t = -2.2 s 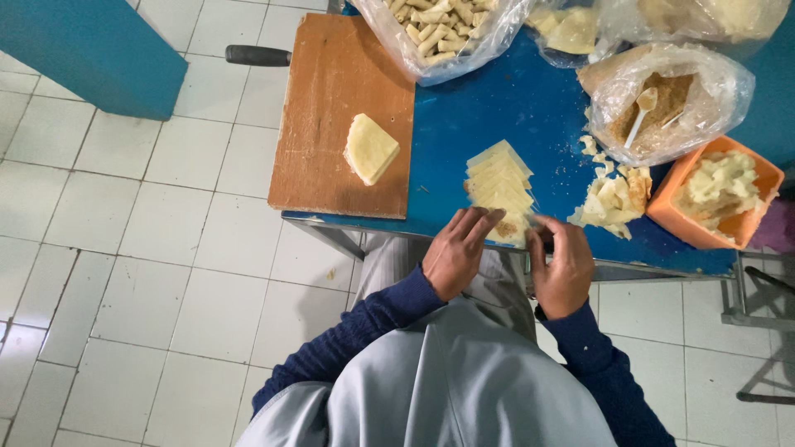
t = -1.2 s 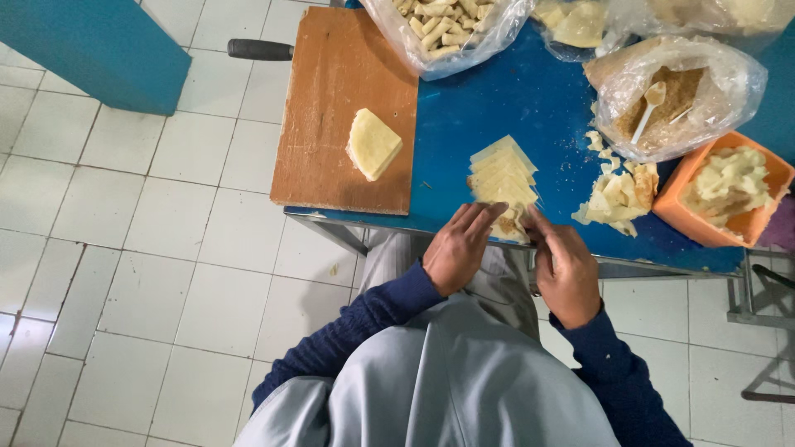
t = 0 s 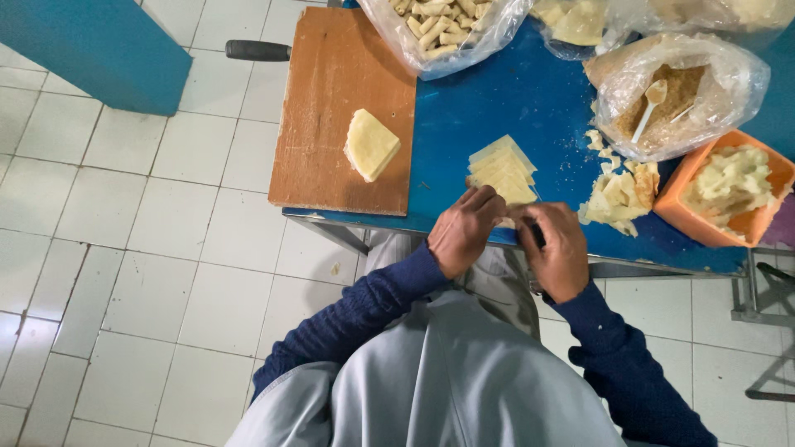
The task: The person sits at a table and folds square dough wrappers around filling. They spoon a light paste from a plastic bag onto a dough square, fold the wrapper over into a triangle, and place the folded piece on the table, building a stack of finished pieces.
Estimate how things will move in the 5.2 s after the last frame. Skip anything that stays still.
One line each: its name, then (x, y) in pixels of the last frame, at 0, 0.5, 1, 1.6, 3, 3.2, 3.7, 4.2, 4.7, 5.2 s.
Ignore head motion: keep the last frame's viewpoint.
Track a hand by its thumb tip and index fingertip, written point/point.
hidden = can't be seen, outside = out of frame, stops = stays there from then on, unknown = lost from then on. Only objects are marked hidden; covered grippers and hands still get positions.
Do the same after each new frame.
small white plastic spoon: (650, 107) (650, 107) (650, 107) (650, 107) (650, 107) (650, 107) (650, 107) (650, 107) (650, 108) (680, 119)
left hand: (496, 220)/(499, 216) (494, 222)/(499, 211) (497, 213)/(497, 210) (499, 214)/(504, 204) (490, 237)/(498, 215) (491, 223)/(483, 208) (478, 220)/(477, 209) (488, 229)/(500, 212) (491, 227)/(496, 212) (485, 224)/(474, 211)
right hand: (520, 222)/(522, 210) (511, 222)/(509, 211) (511, 223)/(514, 213) (517, 215)/(519, 204) (698, 46)/(695, 26) (653, 160)/(656, 158) (580, 199)/(575, 193) (514, 214)/(520, 200) (641, 140)/(655, 135) (701, 141)/(706, 137)

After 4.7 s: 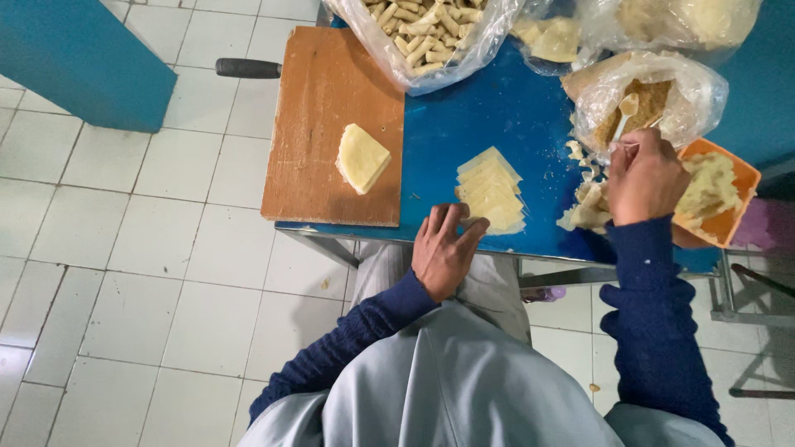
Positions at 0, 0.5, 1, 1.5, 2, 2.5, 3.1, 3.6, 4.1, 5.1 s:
small white plastic spoon: (624, 119) (652, 129) (693, 105) (673, 115) (654, 125) (633, 131) (642, 135) (520, 217) (513, 215) (629, 122)
left hand: (479, 235)/(484, 221) (474, 233)/(462, 221) (477, 234)/(463, 220) (475, 234)/(464, 219) (475, 229)/(460, 218) (469, 225)/(458, 216) (461, 222)/(453, 216) (464, 220)/(460, 219) (464, 222)/(464, 211) (465, 224)/(468, 215)
right hand: (616, 150)/(629, 145) (672, 150)/(676, 146) (708, 130)/(714, 132) (699, 89)/(692, 90) (673, 156)/(675, 156) (644, 155)/(647, 155) (663, 158)/(661, 155) (558, 230)/(552, 223) (555, 221)/(548, 214) (569, 184)/(567, 183)

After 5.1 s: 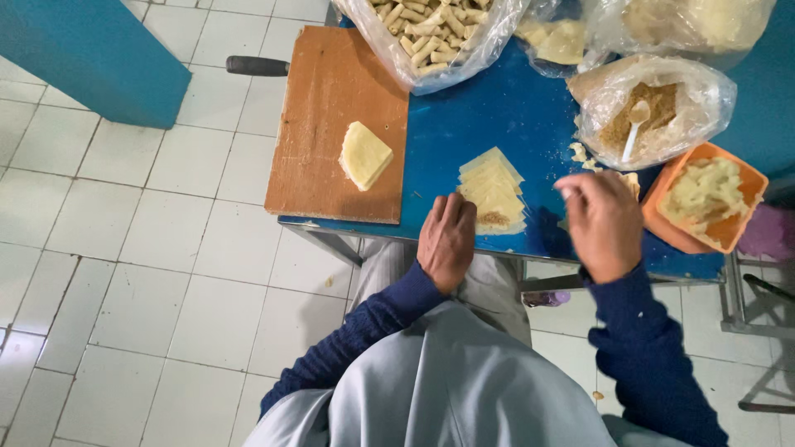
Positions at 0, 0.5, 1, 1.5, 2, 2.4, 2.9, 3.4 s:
left hand: (468, 225)/(471, 215) (473, 224)/(476, 215) (488, 225)/(485, 208) (490, 235)/(491, 216) (480, 218)/(491, 210) (489, 222)/(487, 217) (492, 215)/(489, 210) (492, 223)/(496, 207)
right hand: (574, 187)/(572, 186) (528, 226)/(532, 225) (517, 231)/(518, 214) (514, 220)/(511, 210) (511, 220)/(504, 210) (504, 222)/(507, 213) (505, 214)/(505, 206) (504, 213)/(508, 204)

